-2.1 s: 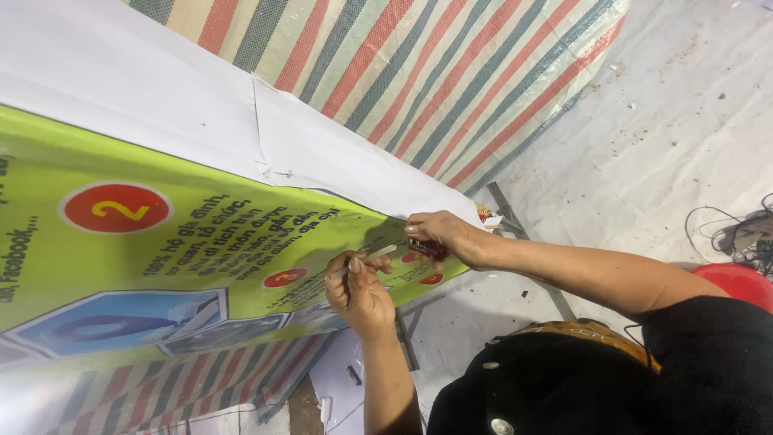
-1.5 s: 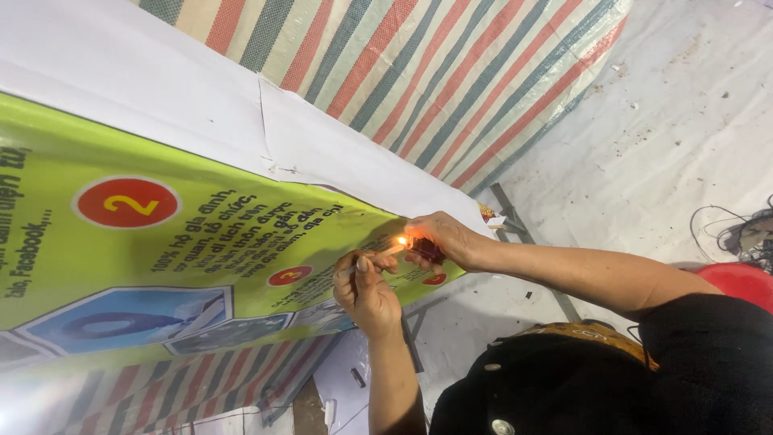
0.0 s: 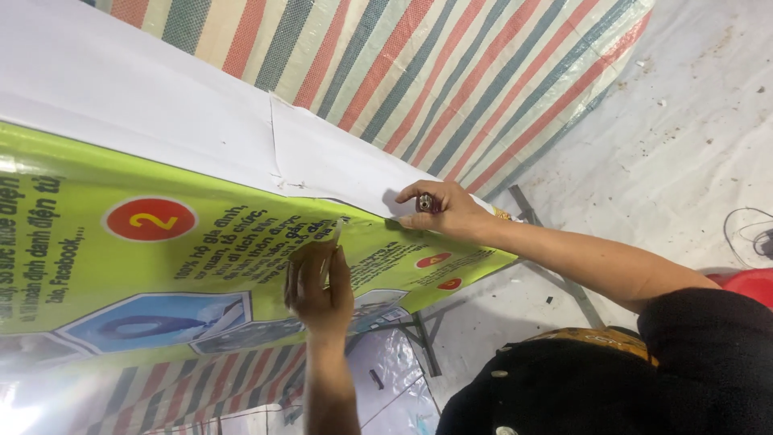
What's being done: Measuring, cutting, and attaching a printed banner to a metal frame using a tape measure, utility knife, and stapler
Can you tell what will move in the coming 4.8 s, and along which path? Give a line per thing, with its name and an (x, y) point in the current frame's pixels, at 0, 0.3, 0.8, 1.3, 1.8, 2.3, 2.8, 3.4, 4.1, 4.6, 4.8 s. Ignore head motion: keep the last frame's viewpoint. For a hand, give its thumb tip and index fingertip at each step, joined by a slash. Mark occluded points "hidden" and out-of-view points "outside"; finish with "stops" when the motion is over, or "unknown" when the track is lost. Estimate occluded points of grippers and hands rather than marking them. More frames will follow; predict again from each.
dark purple lighter: (428, 203) (424, 203) (391, 212) (351, 199) (368, 198) (375, 203) (375, 207) (432, 185) (433, 180) (437, 178) (439, 177)
translucent hot glue stick: (336, 233) (332, 214) hidden hidden hidden (340, 207) (350, 216) (403, 218) (395, 212) (398, 213) (401, 214)
left hand: (336, 249)/(337, 247) (336, 233)/(337, 225) (333, 205)/(326, 213) (336, 211)/(325, 212) (319, 230)/(324, 186) (324, 223)/(330, 199) (325, 223)/(328, 200) (319, 237)/(331, 210) (330, 238)/(343, 207) (335, 244)/(349, 217) (359, 234)/(367, 199)
right hand: (403, 224)/(398, 204) (398, 219)/(394, 204) (366, 212)/(356, 194) (324, 204)/(323, 195) (337, 209)/(337, 201) (345, 213)/(344, 208) (350, 216)/(351, 214) (405, 215)/(405, 205) (400, 207)/(399, 192) (403, 208)/(403, 193) (407, 205)/(405, 191)

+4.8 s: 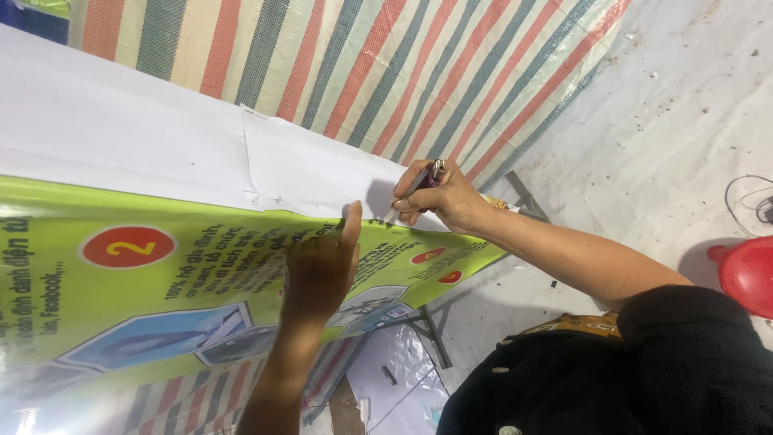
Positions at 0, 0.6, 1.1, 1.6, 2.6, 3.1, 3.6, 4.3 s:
dark purple lighter: (428, 176) (413, 207) (408, 266) (405, 277) (455, 283) (457, 272) (462, 257) (492, 202)
translucent hot glue stick: (393, 216) (381, 222) (373, 223) (375, 230) hidden hidden hidden (468, 213)
left hand: (353, 240)/(357, 205) (355, 248)/(359, 200) (355, 253)/(363, 215) (349, 252)/(366, 222) (352, 257)/(364, 239) (351, 235)/(360, 220) (338, 227)/(327, 205) (358, 240)/(351, 214)
right hand: (398, 207)/(395, 193) (382, 221)/(387, 209) (381, 248)/(383, 247) (381, 261)/(384, 256) (446, 271)/(445, 274) (446, 265)/(449, 268) (445, 250)/(449, 251) (471, 214)/(470, 203)

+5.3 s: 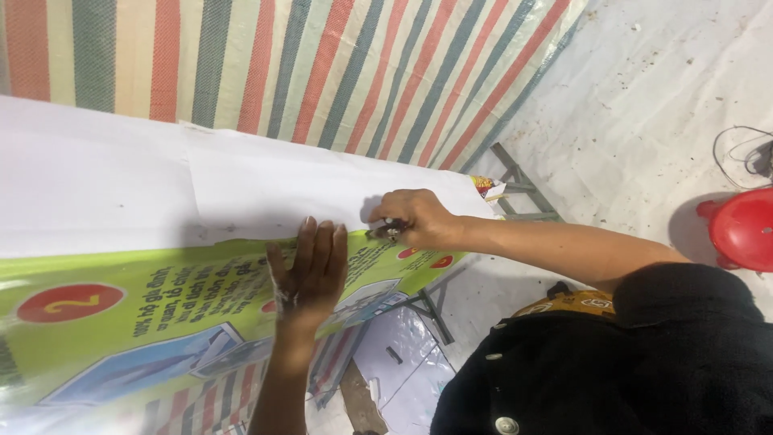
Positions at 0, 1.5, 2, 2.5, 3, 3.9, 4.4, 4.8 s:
dark purple lighter: (389, 227) (380, 236) (403, 205) (417, 205) (437, 185) (435, 198) (554, 189) (621, 246)
translucent hot glue stick: hidden hidden hidden (396, 222) (412, 210) (478, 205) (515, 203) (591, 242)
left hand: (340, 246)/(344, 228) (338, 232)/(345, 227) (346, 230)/(351, 220) (349, 228)/(355, 223) (350, 229)/(357, 223) (366, 250)/(368, 253) (483, 303)/(478, 293) (515, 340)/(511, 337)
right hand: (377, 229)/(370, 222) (364, 235)/(361, 231) (385, 223)/(380, 212) (402, 223)/(395, 212) (409, 208)/(406, 196) (419, 215)/(411, 204) (522, 199)/(523, 199) (591, 246)/(602, 252)

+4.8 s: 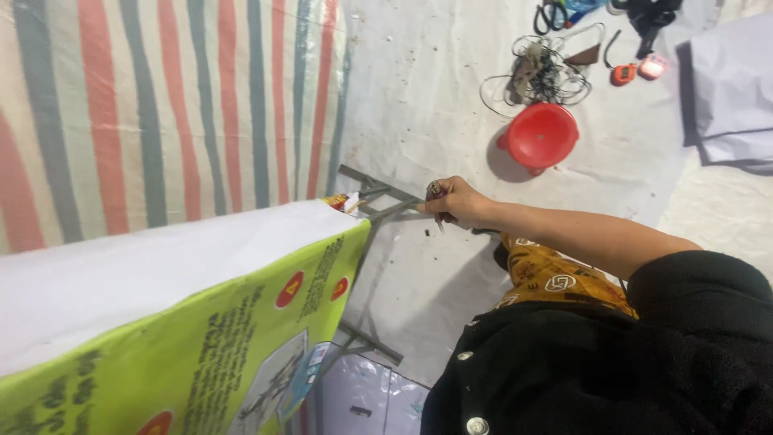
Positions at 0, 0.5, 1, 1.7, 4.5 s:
dark purple lighter: (438, 199) (502, 204) (558, 184) (676, 56) (559, 54)
translucent hot glue stick: (418, 208) (484, 225) hidden hidden hidden
left hand: (431, 324)/(427, 324) (453, 328)/(448, 321) (464, 346)/(460, 343) (597, 305)/(578, 296) (531, 192)/(524, 196)
right hand: (419, 211)/(429, 211) (484, 207)/(486, 207) (536, 189)/(549, 196) (651, 66)/(655, 64) (555, 34)/(565, 26)

